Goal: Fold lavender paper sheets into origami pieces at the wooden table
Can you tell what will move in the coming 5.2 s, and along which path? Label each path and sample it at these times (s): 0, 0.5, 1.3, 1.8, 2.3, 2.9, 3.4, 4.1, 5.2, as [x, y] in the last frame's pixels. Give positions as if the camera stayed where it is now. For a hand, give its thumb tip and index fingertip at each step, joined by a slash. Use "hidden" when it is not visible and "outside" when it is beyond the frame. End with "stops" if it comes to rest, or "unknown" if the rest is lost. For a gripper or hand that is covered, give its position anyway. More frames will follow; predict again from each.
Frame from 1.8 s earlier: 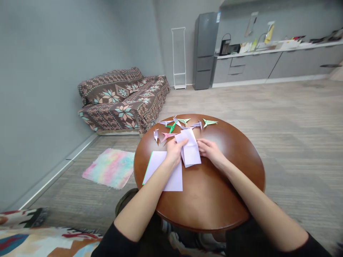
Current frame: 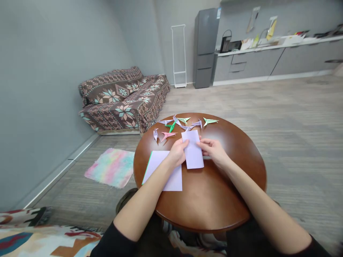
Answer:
creased lavender paper sheet: [193, 149] [193, 150] [196, 152] [196, 152] [196, 152] [197, 153] [196, 153] [197, 153] [202, 155]
left hand: [193, 139]/[197, 138] [190, 136]/[192, 134] [191, 138]/[190, 137] [191, 138]/[189, 138] [192, 139]/[189, 134] [192, 139]/[188, 133] [192, 139]/[188, 138] [191, 138]/[188, 138] [202, 163]/[201, 153]
right hand: [196, 143]/[195, 145] [194, 145]/[196, 147] [196, 143]/[195, 146] [195, 143]/[195, 147] [195, 143]/[195, 147] [195, 143]/[195, 147] [196, 143]/[195, 146] [195, 143]/[195, 146] [204, 160]/[208, 144]

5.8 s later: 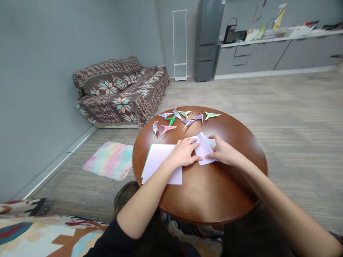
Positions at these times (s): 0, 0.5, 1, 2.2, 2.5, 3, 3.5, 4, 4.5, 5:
right hand: [207, 158]/[208, 139] [205, 153]/[201, 145] [204, 158]/[199, 142] [206, 154]/[200, 143] [207, 163]/[203, 143] [212, 159]/[204, 154] [211, 149]/[207, 154] [211, 138]/[207, 143] [209, 141]/[207, 145] [208, 141]/[207, 141]

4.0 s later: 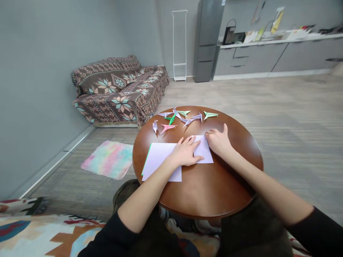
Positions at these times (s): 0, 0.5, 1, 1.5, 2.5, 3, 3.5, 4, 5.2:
creased lavender paper sheet: [202, 149] [203, 150] [202, 149] [202, 149] [202, 149] [203, 149] [203, 146] [196, 139] [197, 142]
left hand: [204, 159]/[201, 142] [204, 159]/[201, 142] [204, 159]/[201, 142] [204, 159]/[201, 142] [204, 158]/[201, 142] [204, 159]/[201, 142] [206, 155]/[198, 136] [192, 131]/[191, 133] [192, 130]/[190, 134]
right hand: [210, 137]/[206, 142] [208, 140]/[206, 144] [207, 140]/[205, 140] [210, 152]/[210, 155] [211, 146]/[207, 149] [207, 136]/[204, 139] [204, 140]/[207, 140] [200, 134]/[201, 140] [200, 137]/[200, 140]

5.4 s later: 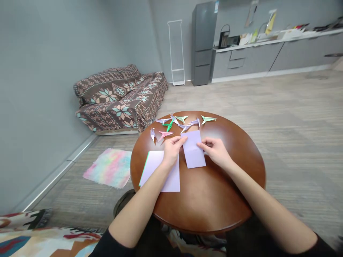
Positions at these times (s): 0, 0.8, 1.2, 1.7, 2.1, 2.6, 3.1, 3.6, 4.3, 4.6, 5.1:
creased lavender paper sheet: [193, 149] [195, 139] [195, 139] [190, 148] [190, 149] [195, 144] [179, 139] [180, 138] [183, 142] [180, 142] [180, 141]
left hand: [189, 138]/[188, 142] [193, 141]/[190, 148] [192, 140]/[187, 146] [187, 137]/[184, 143] [185, 136]/[186, 142] [197, 144]/[191, 139] [177, 140]/[175, 133] [176, 138]/[176, 138] [167, 144]/[177, 136] [172, 136]/[174, 133] [176, 139]/[178, 140]
right hand: [196, 143]/[199, 148] [200, 138]/[202, 144] [200, 140]/[202, 145] [195, 146]/[197, 151] [195, 146]/[196, 151] [197, 140]/[202, 147] [185, 132]/[192, 139] [187, 138]/[186, 134] [188, 135]/[188, 133] [188, 136]/[187, 137] [184, 139]/[182, 141]

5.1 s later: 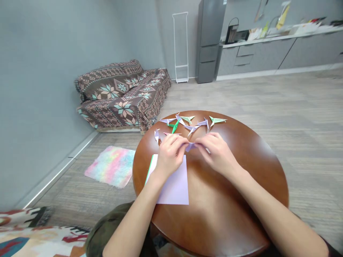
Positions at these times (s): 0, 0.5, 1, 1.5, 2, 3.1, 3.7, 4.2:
right hand: [197, 145]/[194, 147] [195, 148]/[195, 151] [194, 150]/[197, 154] [196, 145]/[197, 149] [195, 146]/[195, 149] [195, 148]/[196, 152] [195, 149]/[197, 153] [196, 145]/[197, 148]

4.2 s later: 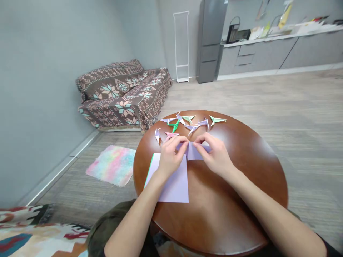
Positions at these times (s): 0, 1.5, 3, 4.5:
left hand: [187, 143]/[188, 145] [189, 143]/[189, 143] [189, 145]/[187, 149] [194, 149]/[188, 153]
right hand: [196, 144]/[198, 147] [197, 142]/[198, 146] [205, 139]/[206, 136] [201, 139]/[201, 141]

